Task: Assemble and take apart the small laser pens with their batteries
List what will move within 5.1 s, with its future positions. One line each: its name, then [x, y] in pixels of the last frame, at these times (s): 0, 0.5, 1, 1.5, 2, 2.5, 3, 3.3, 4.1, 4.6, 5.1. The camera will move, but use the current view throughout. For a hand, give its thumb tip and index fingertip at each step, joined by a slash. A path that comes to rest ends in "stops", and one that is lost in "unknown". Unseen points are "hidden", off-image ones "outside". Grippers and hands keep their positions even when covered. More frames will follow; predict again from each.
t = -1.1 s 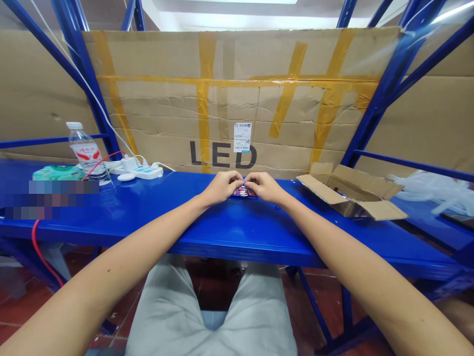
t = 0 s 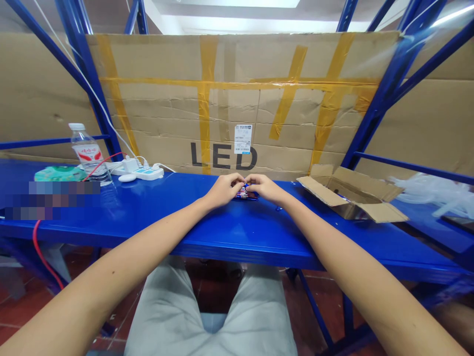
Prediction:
blue laser pen: [244, 184] [243, 185] [243, 185] [244, 187] [244, 185] [243, 185] [230, 178] [236, 183] [239, 181] stops
small blue pen end cap: [278, 209] [278, 209] [278, 209] [278, 209] [278, 209] [272, 205] [254, 186] [252, 179] hidden hidden hidden
left hand: [243, 184]/[246, 184] [242, 182]/[244, 183] [242, 182]/[243, 182] [248, 203]/[248, 180] [250, 197]/[244, 177] [248, 196]/[244, 176] [237, 183]/[236, 170] [240, 179]/[242, 179] [243, 182]/[239, 187] stops
right hand: [246, 190]/[244, 187] [245, 188]/[242, 183] [244, 187]/[242, 182] [242, 185]/[243, 176] [275, 200]/[288, 205] [272, 208]/[278, 209] [256, 190]/[252, 186] [251, 186]/[249, 182] [242, 187]/[235, 179] [247, 184]/[242, 181] [244, 185]/[239, 184]

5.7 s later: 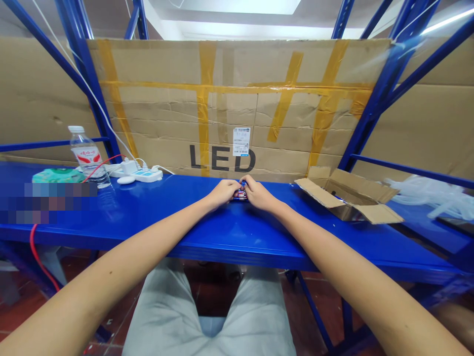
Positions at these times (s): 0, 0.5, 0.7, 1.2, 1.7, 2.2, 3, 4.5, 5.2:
left hand: [240, 186]/[240, 192] [242, 187]/[241, 193] [241, 187]/[240, 194] [240, 184]/[240, 191] [241, 184]/[241, 191] [240, 183]/[240, 189] [241, 184]/[243, 189] [215, 160]/[237, 171] [218, 160]/[237, 174]

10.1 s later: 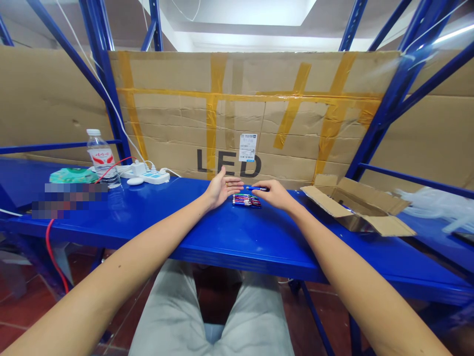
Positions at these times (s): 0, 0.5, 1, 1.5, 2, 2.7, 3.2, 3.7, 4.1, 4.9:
blue laser pen: [257, 188] [258, 187] [251, 188] [248, 188] [246, 187] [244, 194] stops
left hand: [222, 165]/[241, 178] [223, 165]/[242, 179] [244, 186]/[244, 185] [241, 190]/[244, 190] [239, 187]/[240, 188] [237, 191]/[239, 192] [235, 190]/[238, 192] [221, 191]/[221, 190] [221, 191]/[221, 190] [224, 185]/[227, 179]
right hand: [253, 191]/[248, 190] [255, 188]/[251, 189] [252, 190]/[247, 192] [255, 197]/[251, 185] [255, 191]/[254, 192] [253, 193]/[252, 195] [254, 192]/[252, 195] [270, 199]/[268, 199] stops

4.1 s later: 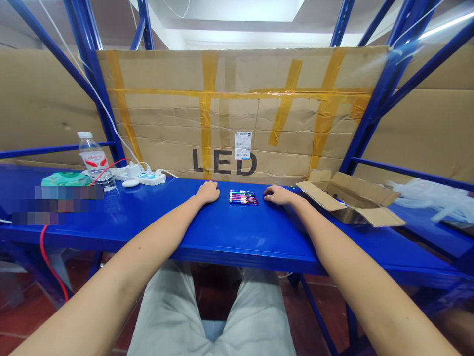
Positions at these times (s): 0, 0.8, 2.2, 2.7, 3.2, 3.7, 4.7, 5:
left hand: [219, 190]/[218, 189] [221, 184]/[224, 178] [244, 202]/[242, 201] [246, 207]/[243, 206] [245, 206]/[245, 206] [244, 205]/[244, 205] [242, 200]/[243, 200] [245, 200]/[246, 200]
right hand: [267, 199]/[263, 197] [266, 199]/[262, 197] [256, 204]/[252, 206] [256, 209]/[255, 210] [256, 208]/[255, 209] [255, 208]/[256, 208] [246, 200]/[244, 201] [251, 200]/[251, 201]

